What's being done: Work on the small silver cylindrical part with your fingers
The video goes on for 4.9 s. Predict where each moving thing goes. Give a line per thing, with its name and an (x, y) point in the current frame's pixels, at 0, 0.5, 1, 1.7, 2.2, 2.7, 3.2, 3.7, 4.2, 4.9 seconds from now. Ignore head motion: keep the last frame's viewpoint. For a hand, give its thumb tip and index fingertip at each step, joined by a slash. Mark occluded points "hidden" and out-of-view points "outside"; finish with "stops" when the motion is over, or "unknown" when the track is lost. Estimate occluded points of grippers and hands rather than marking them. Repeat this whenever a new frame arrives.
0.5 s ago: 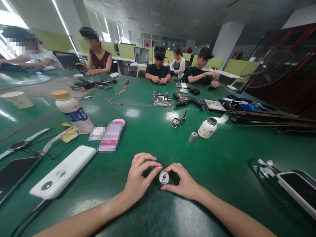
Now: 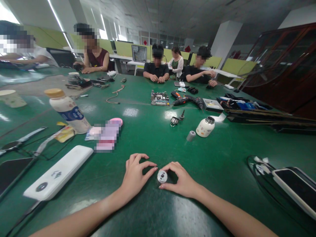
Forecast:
left hand: (155, 167)/(156, 165) (163, 177)/(165, 175) (161, 179)/(169, 174) (165, 185)/(165, 175) (165, 183)/(165, 176) (165, 185)/(165, 175) (165, 184)/(165, 176) (164, 185)/(164, 167) (161, 176)/(164, 175) (152, 162)/(154, 162)
right hand: (160, 189)/(162, 175) (159, 188)/(162, 175) (161, 187)/(162, 175) (164, 171)/(163, 173) (162, 177)/(159, 176) (171, 168)/(170, 167) (162, 177)/(160, 176) (162, 191)/(165, 169) (159, 187)/(161, 174) (159, 188)/(160, 174)

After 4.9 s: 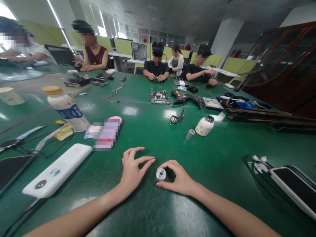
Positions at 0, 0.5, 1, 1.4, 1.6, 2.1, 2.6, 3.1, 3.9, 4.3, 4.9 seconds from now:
left hand: (151, 161)/(153, 160) (158, 173)/(162, 172) (160, 176)/(163, 168) (164, 183)/(160, 175) (165, 184)/(160, 175) (165, 185)/(159, 176) (165, 185)/(160, 175) (165, 184)/(161, 175) (160, 174)/(163, 173) (161, 172)/(162, 173) (155, 167)/(157, 165)
right hand: (157, 186)/(159, 172) (156, 186)/(158, 173) (158, 184)/(159, 173) (164, 173)/(160, 169) (160, 175)/(158, 173) (171, 174)/(169, 170) (164, 169)/(162, 167) (159, 176)/(159, 173) (158, 185)/(160, 173) stops

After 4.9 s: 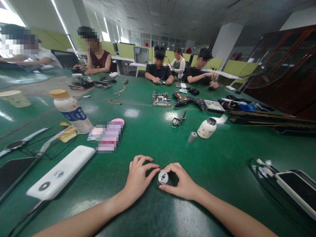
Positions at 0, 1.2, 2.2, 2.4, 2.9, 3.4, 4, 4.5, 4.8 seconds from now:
left hand: (157, 170)/(159, 168) (164, 180)/(163, 170) (167, 187)/(161, 178) (167, 187)/(161, 178) (168, 187)/(161, 178) (167, 186)/(161, 180) (161, 184)/(161, 176) (160, 178)/(167, 177) (162, 176)/(166, 176)
right hand: (160, 188)/(164, 177) (171, 177)/(167, 168) (166, 172)/(166, 172) (170, 171)/(170, 169) (164, 174)/(166, 176) (162, 178)/(164, 184) (161, 185)/(164, 172) (159, 186)/(160, 175) (158, 187)/(160, 175)

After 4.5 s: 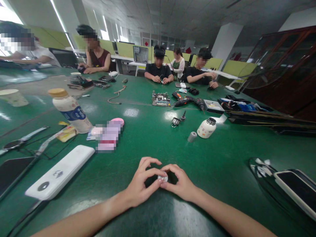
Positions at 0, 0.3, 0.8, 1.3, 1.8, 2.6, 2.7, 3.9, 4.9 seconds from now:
left hand: (160, 178)/(167, 177) (162, 176)/(166, 175) (162, 176)/(165, 177) (155, 170)/(158, 168) (161, 174)/(163, 173) (163, 181)/(164, 169) (164, 184)/(163, 166) (165, 185)/(166, 178) (166, 187)/(166, 177)
right hand: (159, 186)/(160, 175) (158, 187)/(160, 175) (157, 188)/(160, 177) (158, 188)/(161, 176) (157, 189)/(161, 176) (164, 187)/(165, 170) (171, 183)/(170, 169) (161, 179)/(159, 179) (170, 171)/(171, 167)

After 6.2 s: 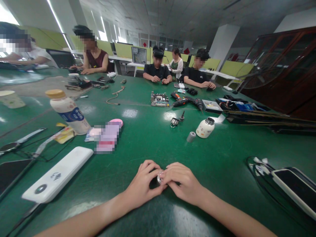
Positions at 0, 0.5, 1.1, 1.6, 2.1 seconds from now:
right hand: (165, 179)/(160, 189) (164, 179)/(161, 185) (170, 169)/(173, 168) (168, 170)/(175, 172) (161, 176)/(169, 183)

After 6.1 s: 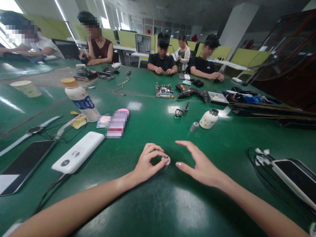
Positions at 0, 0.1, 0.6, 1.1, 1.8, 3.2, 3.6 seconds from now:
left hand: (167, 159)/(168, 158) (166, 159)/(168, 158) (164, 159)/(170, 158) (165, 159)/(170, 158) (159, 151)/(160, 149) (165, 159)/(166, 160) (159, 150)/(161, 150)
right hand: (176, 163)/(175, 147) (168, 171)/(167, 150) (163, 169)/(161, 157) stops

